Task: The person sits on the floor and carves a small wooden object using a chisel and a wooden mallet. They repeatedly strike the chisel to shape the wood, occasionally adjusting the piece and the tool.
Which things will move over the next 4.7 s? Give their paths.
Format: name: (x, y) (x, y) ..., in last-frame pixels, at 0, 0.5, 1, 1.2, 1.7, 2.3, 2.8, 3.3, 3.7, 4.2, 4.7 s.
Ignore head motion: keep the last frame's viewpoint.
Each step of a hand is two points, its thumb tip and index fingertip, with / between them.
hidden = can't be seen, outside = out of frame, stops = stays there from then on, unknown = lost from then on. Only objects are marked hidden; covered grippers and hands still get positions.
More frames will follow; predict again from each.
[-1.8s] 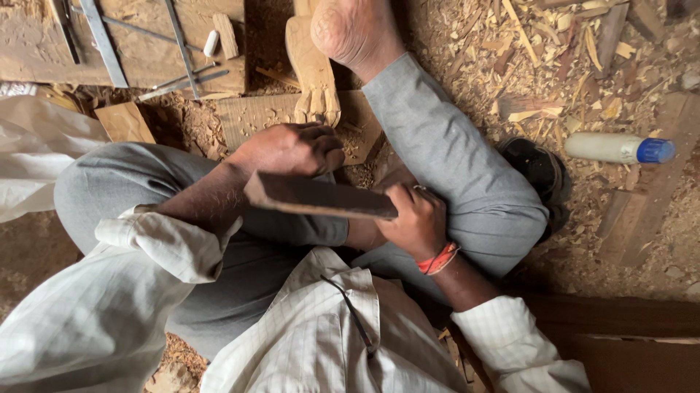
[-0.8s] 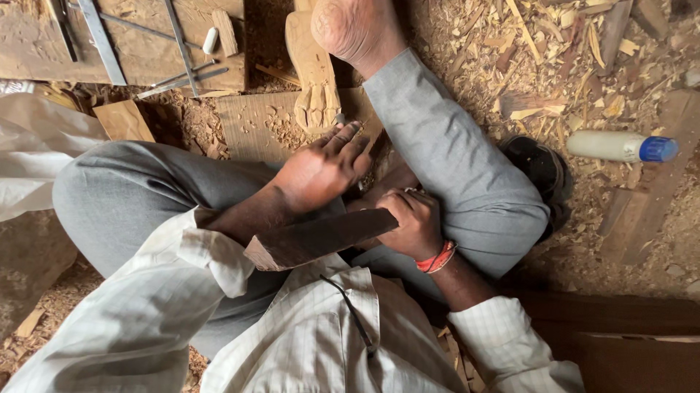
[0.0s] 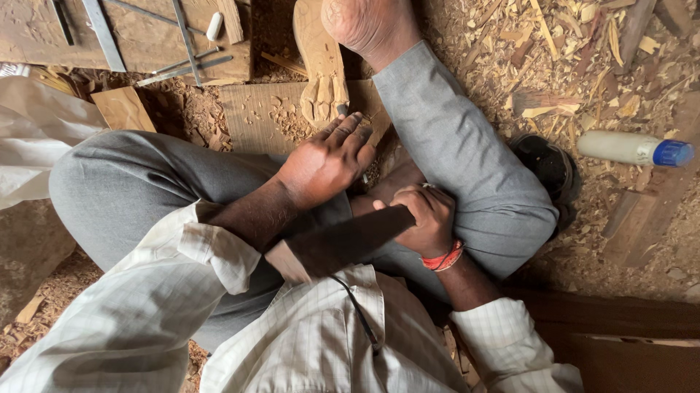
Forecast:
dark wooden mallet stick: (345, 241) (359, 169) (325, 258) (329, 252) (337, 253) (342, 232) (359, 166) (493, 136) (485, 138) (525, 158) (471, 119)
wide flared steel chisel: (343, 131) (343, 133) (342, 136) (344, 138) (341, 139) (343, 136) (302, 103) (257, 65) (233, 102) (217, 114) (296, 77)
left hand: (357, 155)/(362, 139) (348, 142)/(347, 132) (342, 164)/(353, 155) (338, 160)/(352, 152) (339, 163)/(348, 154) (332, 158)/(348, 151) (323, 126)/(343, 99) (270, 57)/(260, 46) (243, 101)/(231, 85) (238, 115)/(221, 109) (316, 89)/(308, 75)
right hand: (377, 200)/(399, 205) (386, 191)/(403, 185) (370, 213)/(390, 216) (372, 209)/(392, 213) (377, 201)/(399, 206) (382, 194)/(398, 202) (381, 197)/(400, 186) (463, 168)/(463, 146) (448, 171)/(454, 151) (436, 218)/(453, 203) (419, 177)/(437, 155)

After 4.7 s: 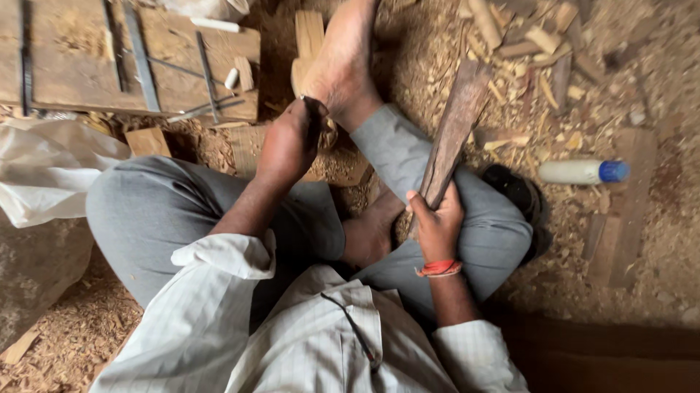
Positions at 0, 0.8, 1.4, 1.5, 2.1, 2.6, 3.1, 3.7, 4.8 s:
dark wooden mallet stick: (451, 142) (445, 117) (383, 107) (424, 100) (439, 118) (397, 94) (459, 139) (460, 154) (459, 154)
wide flared steel chisel: (306, 111) (334, 93) (331, 104) (321, 90) (346, 98) (349, 104) (321, 143) (263, 129) (75, 65)
narrow dark steel chisel: (24, 57) (24, 57) (24, 57) (24, 57) (24, 57) (24, 57) (24, 57) (24, 57) (32, 42)
left hand: (322, 120)/(315, 110) (326, 113)/(322, 96) (316, 113)/(321, 98) (321, 109)/(324, 99) (335, 110)/(335, 85) (330, 115)/(333, 95) (313, 149)/(311, 141) (275, 137)/(261, 114) (37, 64)/(40, 83)
right hand: (411, 194)/(426, 174) (416, 177)/(464, 139) (426, 172)/(433, 117) (420, 176)/(460, 128) (420, 194)/(438, 173) (405, 159)/(435, 103) (437, 179)/(459, 142) (453, 174)/(451, 165) (445, 179)/(448, 164)

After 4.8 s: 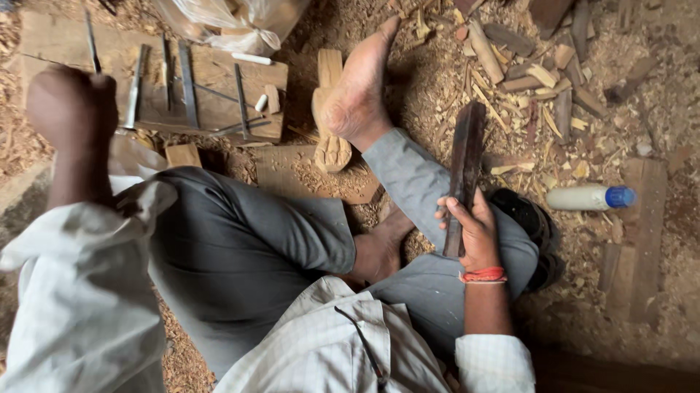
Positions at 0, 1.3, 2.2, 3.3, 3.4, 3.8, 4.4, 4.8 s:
dark wooden mallet stick: (464, 177) (311, 109) (328, 85) (465, 178) (469, 175) (433, 164) (471, 139) (411, 119)
narrow dark steel chisel: (95, 60) (310, 147) (322, 118) hidden hidden (381, 147) (374, 133) (361, 116)
left hand: (96, 78)/(96, 94) (332, 147)/(324, 147) (335, 133)/(321, 117) (371, 139)/(378, 134) (374, 140)/(376, 141) (379, 148)/(376, 151) (365, 137)/(364, 139) (354, 126)/(355, 122)
right hand: (450, 200)/(453, 186) (380, 159)/(392, 114) (390, 132)/(363, 91) (449, 208)/(458, 184) (451, 206)/(457, 185) (415, 207)/(451, 184) (434, 188)/(476, 163) (422, 179)/(443, 133)

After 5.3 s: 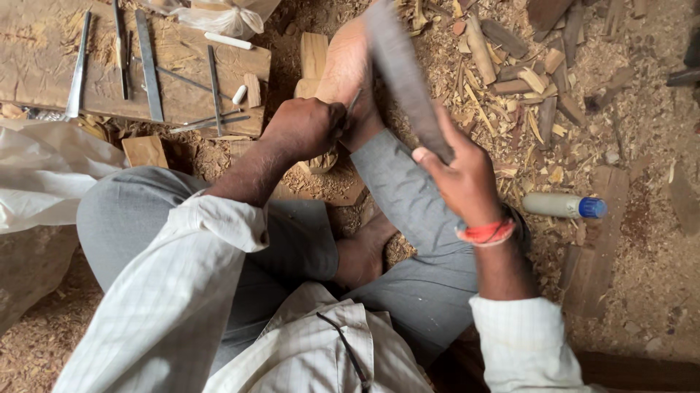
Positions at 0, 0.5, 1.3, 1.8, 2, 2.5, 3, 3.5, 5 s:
dark wooden mallet stick: (410, 87) (381, 97) (419, 77) (433, 120) (433, 122) (415, 104) (368, 97) (408, 93) (445, 109)
narrow dark steel chisel: (346, 115) (337, 114) (338, 115) (316, 108) (316, 104) (323, 100) (304, 101) (322, 105) (353, 99)
left hand: (335, 132)/(330, 124) (334, 123)/(326, 120) (340, 127)/(338, 117) (321, 116)/(308, 107) (321, 113)/(308, 105) (327, 106)/(318, 109) (313, 113)/(304, 110) (328, 110)/(320, 106) (345, 114)/(331, 108)
right hand: (414, 149)/(439, 92) (408, 153)/(414, 95) (424, 130)/(445, 77) (428, 171)/(439, 138) (427, 165)/(448, 123) (404, 130)/(419, 77) (392, 137)/(394, 87) (399, 112)/(418, 87) (439, 149)/(460, 108)

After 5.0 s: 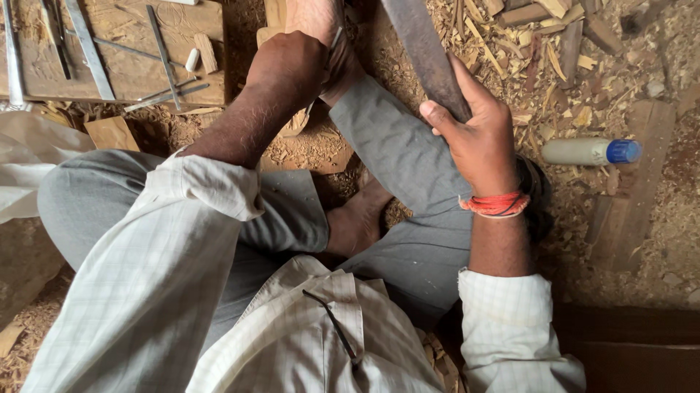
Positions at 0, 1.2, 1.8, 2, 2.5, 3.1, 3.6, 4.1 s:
dark wooden mallet stick: (427, 55) (395, 65) (414, 65) (448, 74) (441, 98) (464, 82) (400, 87) (380, 106)
narrow dark steel chisel: (330, 55) (333, 76) (330, 81) (328, 85) (312, 76) (333, 85) (323, 89) (317, 93)
left hand: (323, 73)/(306, 68) (328, 73)/(323, 67) (321, 79)/(323, 80) (321, 86)/(324, 83) (303, 84)/(303, 78) (322, 93)/(318, 87) (319, 93)/(322, 87) (317, 104)/(318, 92)
right hand: (422, 105)/(445, 50) (407, 107)/(431, 49) (413, 112)/(438, 57) (423, 105)/(447, 67) (420, 144)/(428, 124) (427, 128)/(451, 108) (392, 146)/(423, 98) (396, 167)/(418, 115)

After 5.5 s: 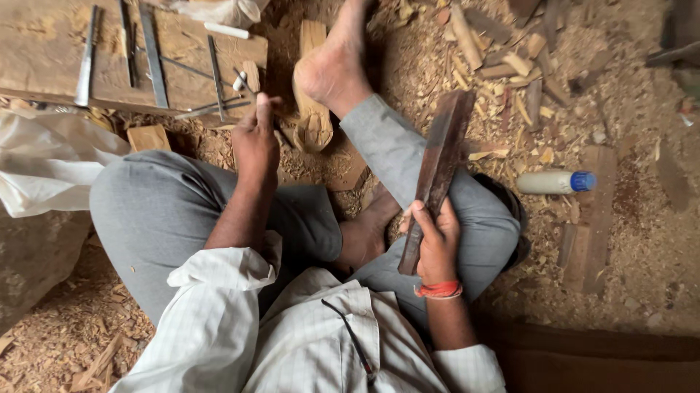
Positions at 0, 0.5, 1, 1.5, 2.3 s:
dark wooden mallet stick: (437, 175) (447, 133) (438, 122) (389, 74) (410, 56)
narrow dark steel chisel: (262, 109) (338, 94) (337, 93) (334, 78) (312, 82)
left hand: (263, 96)/(280, 100) (325, 105)/(332, 98) (333, 101)/(333, 96) (324, 93)/(317, 90) (314, 86)/(307, 84)
right hand: (416, 203)/(417, 195) (420, 177)/(426, 166) (411, 176)/(421, 160) (409, 126)/(421, 65) (402, 71)/(406, 45)

